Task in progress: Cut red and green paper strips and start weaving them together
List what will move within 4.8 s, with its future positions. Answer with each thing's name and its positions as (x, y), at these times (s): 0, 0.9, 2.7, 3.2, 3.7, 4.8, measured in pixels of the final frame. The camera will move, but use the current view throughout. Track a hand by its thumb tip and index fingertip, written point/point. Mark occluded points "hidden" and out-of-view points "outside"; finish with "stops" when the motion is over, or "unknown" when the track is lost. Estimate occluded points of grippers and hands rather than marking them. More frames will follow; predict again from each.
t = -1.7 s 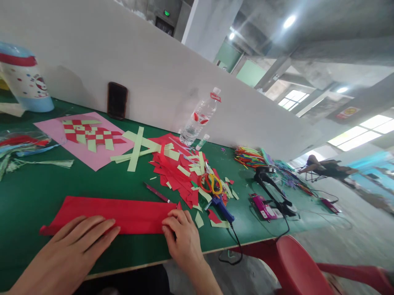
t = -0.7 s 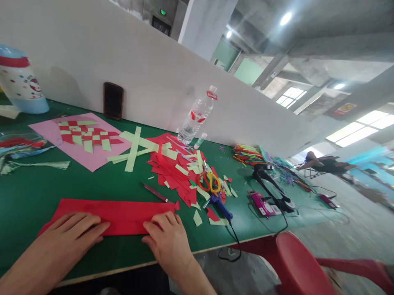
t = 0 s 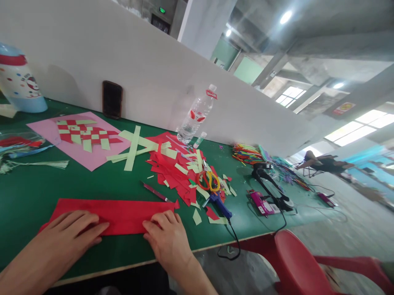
folded red paper strip: (114, 217) (116, 213) (117, 214) (116, 210) (114, 211) (117, 199)
left hand: (91, 235)/(109, 223) (104, 266)/(115, 229) unknown
right hand: (144, 234)/(143, 225) (146, 232)/(143, 222) (164, 248)/(158, 232) (159, 251)/(155, 235) (138, 271)/(140, 253) (199, 205)/(212, 183)

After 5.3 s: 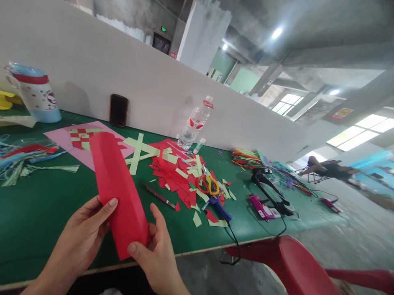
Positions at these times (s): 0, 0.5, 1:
folded red paper strip: (117, 188) (106, 185) (120, 221)
left hand: (122, 198)/(119, 193) (118, 199)/(113, 196) (93, 226)/(105, 204)
right hand: (128, 243)/(150, 204) (139, 228)/(140, 220) (163, 236)/(150, 240)

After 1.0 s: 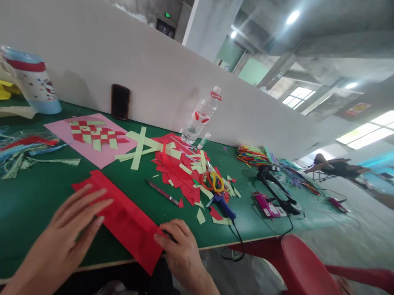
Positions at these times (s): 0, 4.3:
folded red paper strip: (122, 218) (107, 231)
left hand: (95, 222)/(106, 200) (115, 272)/(125, 231)
right hand: (166, 234)/(153, 237) (170, 241)/(159, 232)

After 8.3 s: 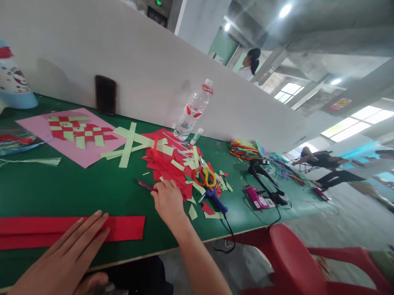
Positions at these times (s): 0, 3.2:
pink utility knife: (153, 189) (168, 221)
right hand: (153, 191)/(153, 190) (165, 220)/(161, 218)

